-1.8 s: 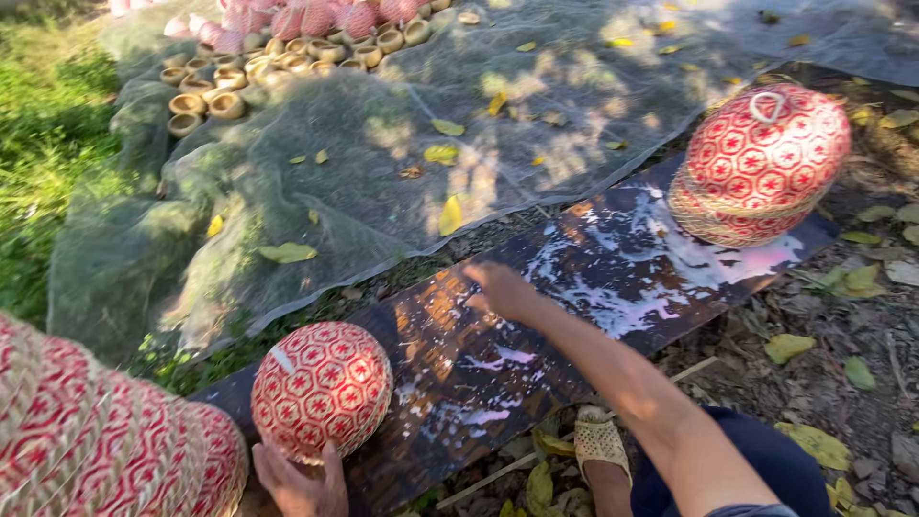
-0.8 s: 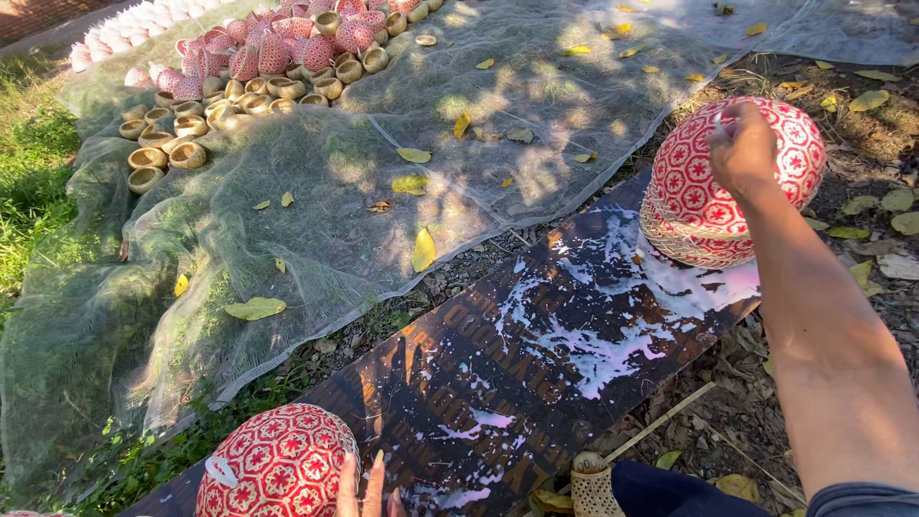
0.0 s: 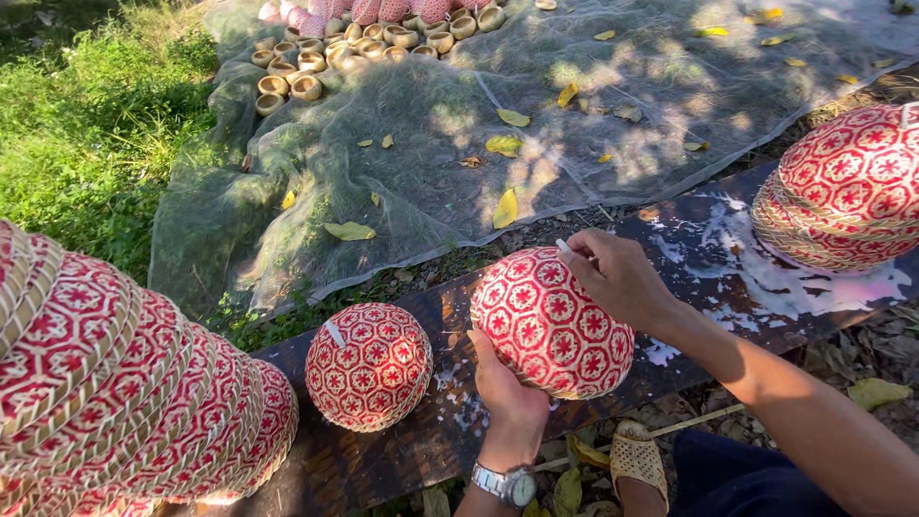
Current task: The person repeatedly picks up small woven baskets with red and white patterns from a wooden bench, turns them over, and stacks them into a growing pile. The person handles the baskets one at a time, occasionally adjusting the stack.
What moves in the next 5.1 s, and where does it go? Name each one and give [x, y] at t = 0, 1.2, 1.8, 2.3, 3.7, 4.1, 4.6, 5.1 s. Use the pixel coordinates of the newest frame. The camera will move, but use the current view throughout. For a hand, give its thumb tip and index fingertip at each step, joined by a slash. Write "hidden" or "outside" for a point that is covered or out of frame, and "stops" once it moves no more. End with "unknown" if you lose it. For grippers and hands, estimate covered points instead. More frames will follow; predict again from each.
red and white woven basket: [553, 322] [348, 340] [359, 354] stops
red and white woven basket: [856, 169] hidden hidden hidden [863, 165] [873, 152] [651, 226] [674, 213]
left hand: [470, 332]/[504, 303] [242, 367]/[258, 348] [326, 372]/[282, 365] [355, 373]/[286, 346] [504, 365]/[505, 332] [501, 366]/[503, 340] [560, 307]/[571, 294] [487, 328]/[497, 321]
right hand: [563, 251]/[571, 246] [362, 300]/[366, 296] [357, 315]/[376, 290] [487, 315]/[494, 295] [902, 103]/[912, 108] [903, 99]/[908, 93] [733, 154]/[735, 171] [755, 185]/[752, 193]

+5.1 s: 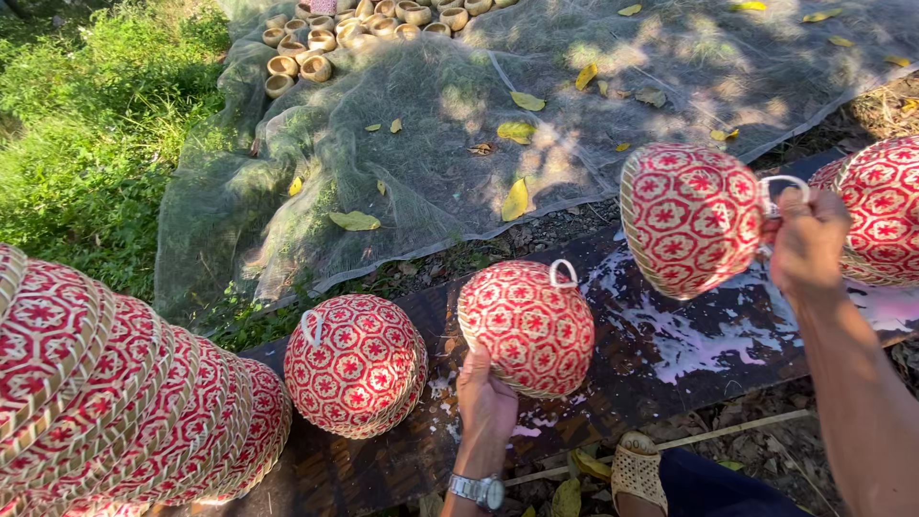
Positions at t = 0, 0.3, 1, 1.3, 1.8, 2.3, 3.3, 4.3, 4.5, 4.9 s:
red and white woven basket: [692, 218] [708, 278] [705, 278] [705, 278] [705, 278] [705, 278] [705, 278] [705, 278] [718, 277] [638, 279]
red and white woven basket: [526, 329] [502, 331] [519, 375] [469, 342] [289, 340] [294, 387] [306, 367] [331, 370] stops
left hand: [479, 345]/[491, 337] [429, 361]/[444, 337] [434, 379]/[453, 361] [388, 382]/[405, 355] [272, 452]/[274, 433] [290, 416]/[259, 410] [322, 414]/[257, 382] [324, 423]/[269, 413] [386, 420]/[347, 395] [489, 396]/[481, 372]
right hand: [786, 195]/[782, 204] [732, 240]/[760, 231] [506, 324]/[513, 307] [471, 264]/[483, 248] [292, 260]/[310, 253] [269, 323]/[303, 325] [348, 356]/[369, 299] [693, 223]/[710, 208] [748, 219]/[772, 202] [625, 223]/[626, 225]

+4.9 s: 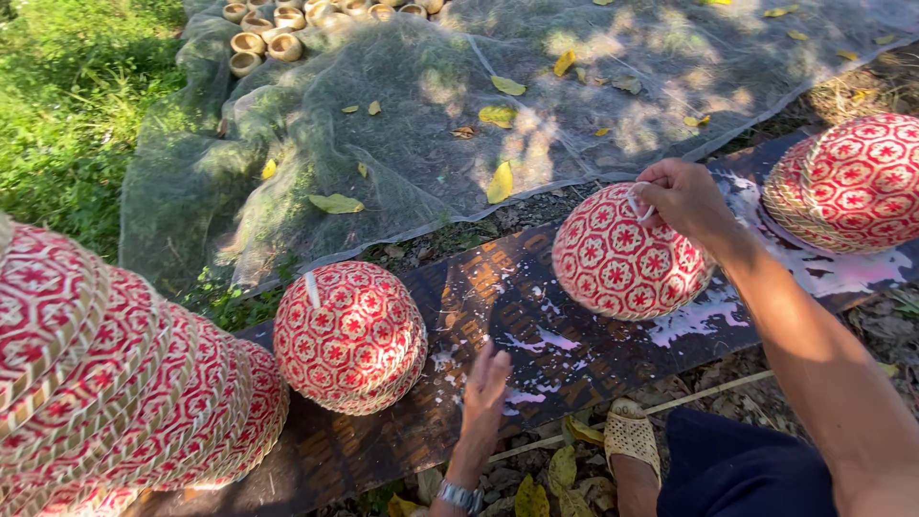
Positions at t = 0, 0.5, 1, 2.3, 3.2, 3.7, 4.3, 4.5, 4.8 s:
red and white woven basket: [632, 251] [513, 308] [524, 330] [512, 340] [316, 211] [343, 316] [345, 320] stops
left hand: [504, 360]/[491, 340] [488, 356]/[492, 329] [437, 368]/[454, 340] [434, 358]/[489, 330] [181, 232]/[184, 199] [291, 265]/[264, 257] [330, 337]/[247, 306] [343, 336]/[256, 301] [342, 332]/[264, 290]
right hand: [635, 188]/[635, 190] [542, 280]/[544, 266] [578, 253]/[578, 234] [488, 410]/[467, 365] [462, 285]/[448, 223] [361, 322]/[380, 282] [373, 357]/[374, 291] [403, 346]/[399, 295] [622, 243]/[623, 214]

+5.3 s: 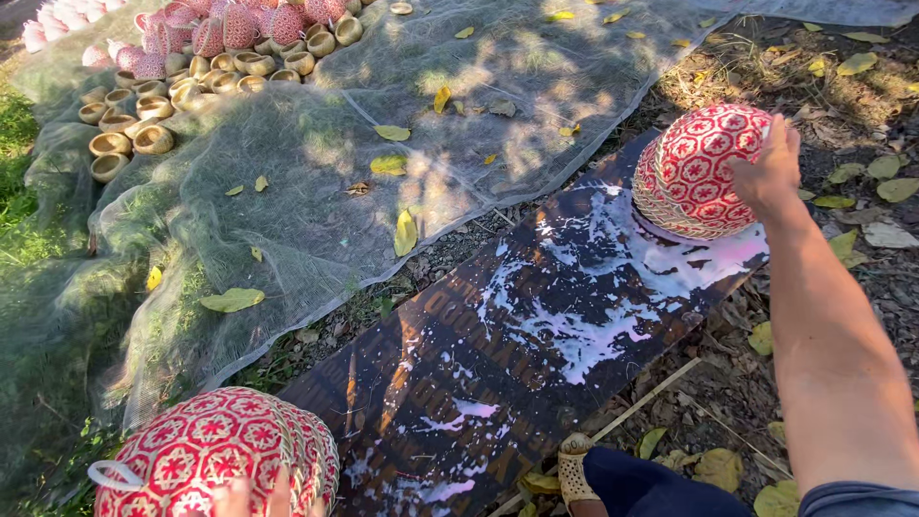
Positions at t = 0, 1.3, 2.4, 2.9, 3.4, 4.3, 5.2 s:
red and white woven basket: [715, 164] [557, 320] [533, 336] outside outside outside outside
red and white woven basket: hidden [467, 375] outside stops
left hand: [308, 484]/[267, 469] [407, 368]/[430, 359] [359, 473]/[318, 461] [299, 436]/[340, 386] [190, 489]/[227, 433] outside/[203, 500] outside
right hand: [724, 157]/[782, 104] [614, 223]/[608, 227] [545, 241]/[549, 240] [367, 370]/[360, 317] [380, 365]/[363, 345] outside outside

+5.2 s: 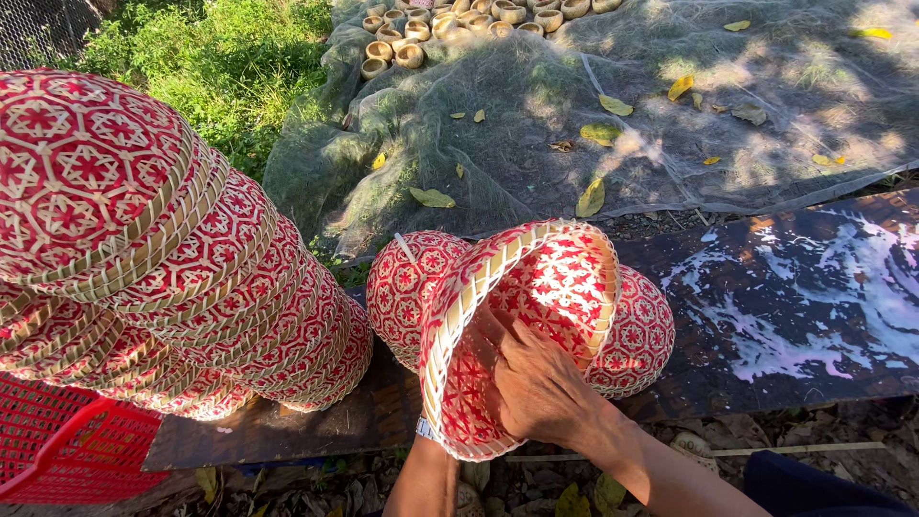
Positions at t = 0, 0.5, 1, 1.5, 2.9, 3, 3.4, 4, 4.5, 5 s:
red and white woven basket: [517, 333] [499, 325] [486, 310] [503, 315] [425, 277] stops
red and white woven basket: [632, 330] [632, 330] [632, 330] [632, 330] [632, 330] [632, 330] [606, 301] [711, 240] [732, 292] [734, 333]
left hand: [455, 322]/[477, 294] [471, 344]/[480, 303] [445, 327]/[468, 298] [447, 300]/[475, 277] [433, 256]/[377, 233] [471, 296]/[439, 264] [536, 338]/[539, 330] [516, 328]/[531, 330] [670, 292]/[644, 233] [664, 270]/[674, 255]
right hand: [494, 389]/[487, 349] [479, 390]/[452, 306] [482, 372]/[456, 305] [481, 372]/[455, 311] [540, 282]/[549, 262] [578, 310]/[582, 280] [618, 272]/[626, 259] [785, 173]/[780, 190] [685, 248]/[690, 244] [659, 265]/[659, 273]

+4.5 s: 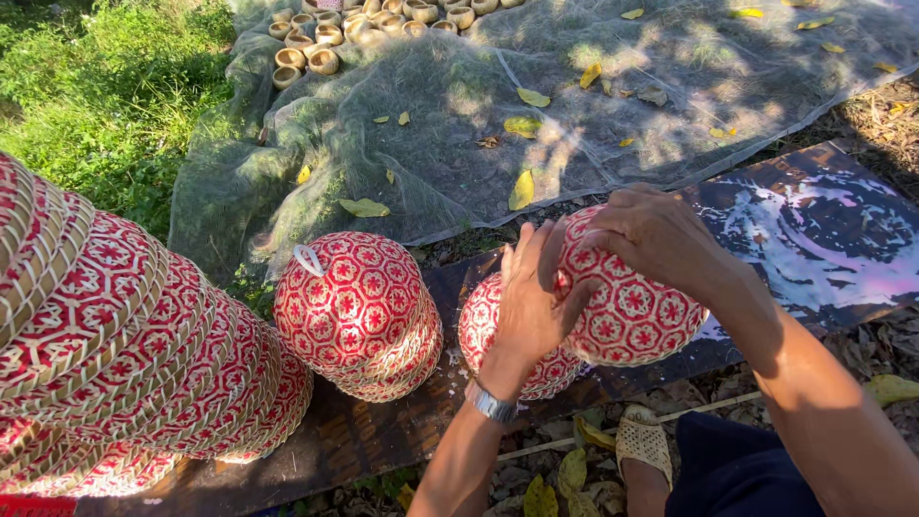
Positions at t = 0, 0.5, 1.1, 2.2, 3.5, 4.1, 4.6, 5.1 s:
red and white woven basket: [629, 290] [632, 332] [529, 268] [540, 298] [339, 288] stops
red and white woven basket: [503, 333] [503, 333] [503, 333] [503, 333] [503, 333] [503, 333] [531, 329] [537, 273]
left hand: [585, 288]/[554, 232] [575, 268]/[583, 251] [483, 287]/[502, 275] [474, 305]/[514, 283] [343, 249]/[285, 224] [463, 329]/[450, 309] [525, 296]/[522, 292] [463, 248]/[470, 259]
right hand: [593, 243]/[598, 238] [568, 266]/[571, 272] [536, 328]/[520, 277] [501, 372]/[493, 319] [556, 329]/[554, 302] [554, 315]/[546, 288] [577, 318]/[569, 294] [622, 252]/[604, 269]

